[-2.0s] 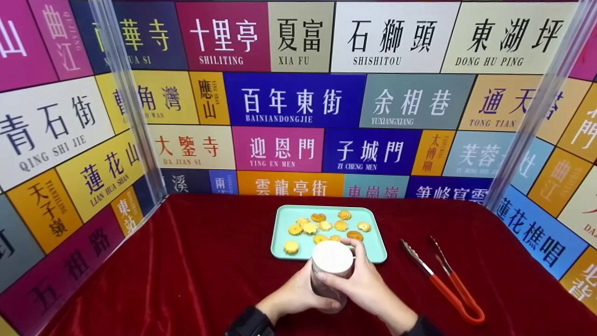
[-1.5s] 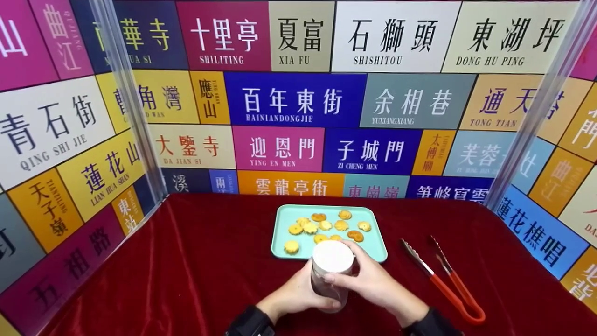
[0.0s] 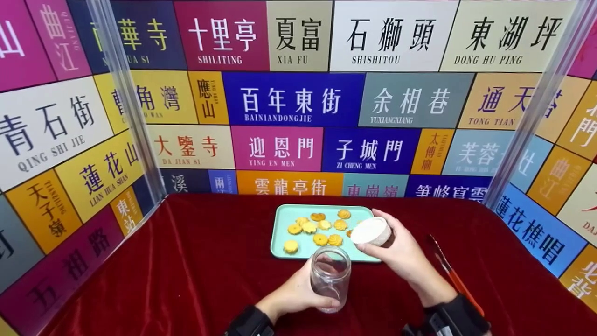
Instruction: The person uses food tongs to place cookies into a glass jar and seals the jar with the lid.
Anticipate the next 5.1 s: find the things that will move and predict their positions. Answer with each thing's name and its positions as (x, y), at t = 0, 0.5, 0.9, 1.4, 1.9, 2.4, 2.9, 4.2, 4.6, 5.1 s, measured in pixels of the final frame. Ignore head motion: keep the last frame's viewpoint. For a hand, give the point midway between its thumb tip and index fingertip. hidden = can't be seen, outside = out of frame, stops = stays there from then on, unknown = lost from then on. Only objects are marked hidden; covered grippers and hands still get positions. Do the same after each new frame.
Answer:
white jar lid: (370, 232) (373, 258) (372, 272) (372, 287) (378, 290) stops
red-handled metal tongs: (451, 276) (451, 276) (451, 276) (451, 276) (451, 276) (451, 276) (442, 277) (413, 237) (391, 249) (389, 250)
right hand: (371, 222) (369, 252) (371, 272) (373, 289) (378, 266) (442, 264) (439, 273) (413, 237) (396, 249) (391, 252)

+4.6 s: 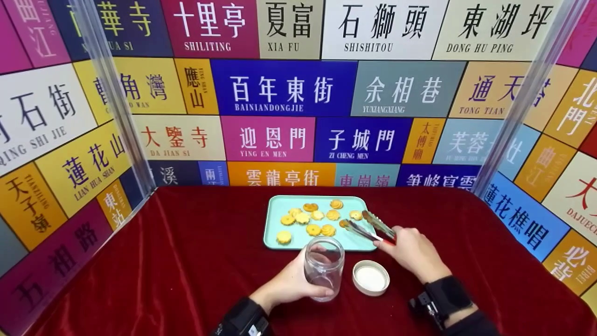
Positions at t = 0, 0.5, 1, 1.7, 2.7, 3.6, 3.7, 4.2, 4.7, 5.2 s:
red-handled metal tongs: (384, 237) (381, 239) (380, 239) (387, 241) (379, 244) (381, 241) (382, 238) (395, 218) (381, 226) (377, 239)
brown pretzel-shaped cookie: (345, 224) (345, 224) (345, 224) (349, 230) (349, 231) (348, 227) (349, 224) (354, 201) (331, 212) (322, 233)
right hand: (388, 238) (384, 241) (384, 240) (392, 242) (381, 245) (386, 243) (387, 241) (398, 223) (387, 231) (382, 243)

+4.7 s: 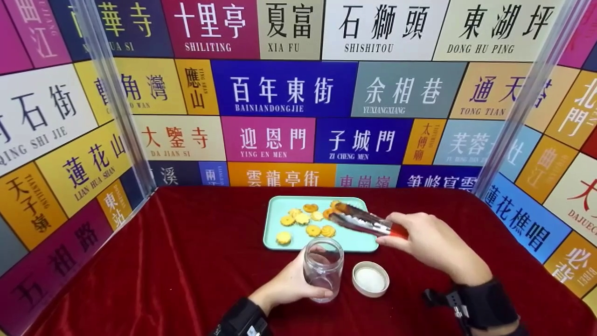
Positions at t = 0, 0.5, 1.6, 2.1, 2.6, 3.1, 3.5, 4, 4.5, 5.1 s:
red-handled metal tongs: (381, 227) (376, 240) (374, 248) (374, 248) (374, 246) (385, 221) (391, 219) (388, 227) (383, 216) (380, 219)
brown pretzel-shaped cookie: (330, 213) (322, 233) (320, 247) (324, 281) stops
right hand: (387, 232) (381, 244) (381, 253) (381, 253) (379, 250) (389, 228) (396, 224) (394, 232) (390, 221) (385, 218)

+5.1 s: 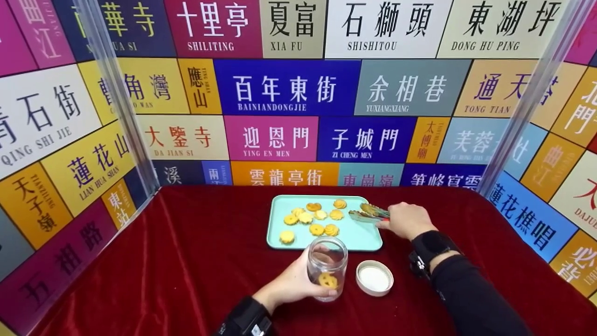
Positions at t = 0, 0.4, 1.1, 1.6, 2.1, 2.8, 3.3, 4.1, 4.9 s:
red-handled metal tongs: (383, 217) (383, 220) (391, 233) (391, 237) (392, 233) (392, 217) (384, 214) (371, 245) (371, 245)
small pale yellow cookie: (361, 214) (362, 212) (364, 219) (366, 222) (366, 218) (358, 196) (344, 193) (326, 237) (328, 279)
right hand: (389, 217) (388, 220) (393, 234) (393, 238) (395, 237) (397, 221) (392, 222) (379, 251) (380, 250)

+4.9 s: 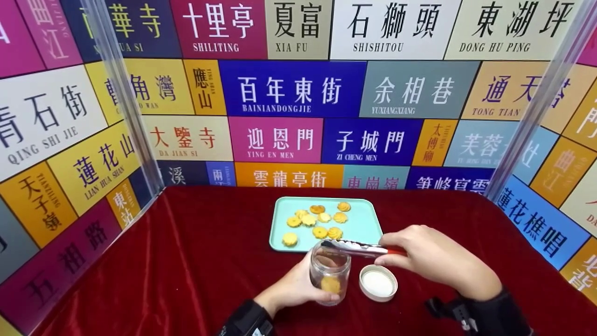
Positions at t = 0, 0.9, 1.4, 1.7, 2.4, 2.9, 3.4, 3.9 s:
red-handled metal tongs: (375, 250) (376, 238) (385, 219) (392, 213) (377, 242) (373, 247) (369, 245) (379, 243)
round golden cookie: (335, 233) (335, 233) (335, 233) (335, 233) (335, 233) (335, 233) (336, 232) (349, 230)
right hand: (384, 255) (384, 243) (393, 226) (398, 216) (384, 244) (380, 249) (375, 249) (386, 247)

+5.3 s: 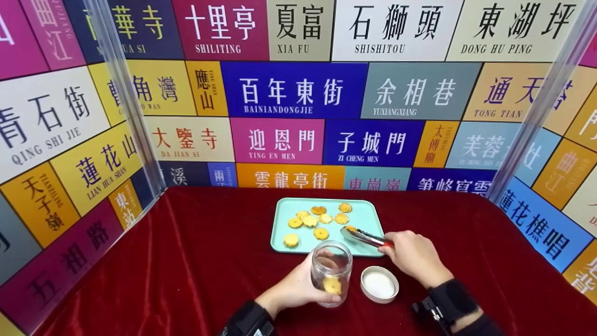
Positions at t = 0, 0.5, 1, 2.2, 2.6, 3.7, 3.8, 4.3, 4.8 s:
red-handled metal tongs: (382, 243) (384, 230) (376, 222) (373, 247) (374, 246) (373, 235) (373, 234) (387, 209) (364, 246)
round golden cookie: (351, 230) (350, 217) (339, 207) (331, 242) (332, 241) (331, 284) stops
right hand: (388, 243) (391, 231) (386, 223) (383, 244) (385, 242) (382, 234) (382, 233) (393, 221) (370, 249)

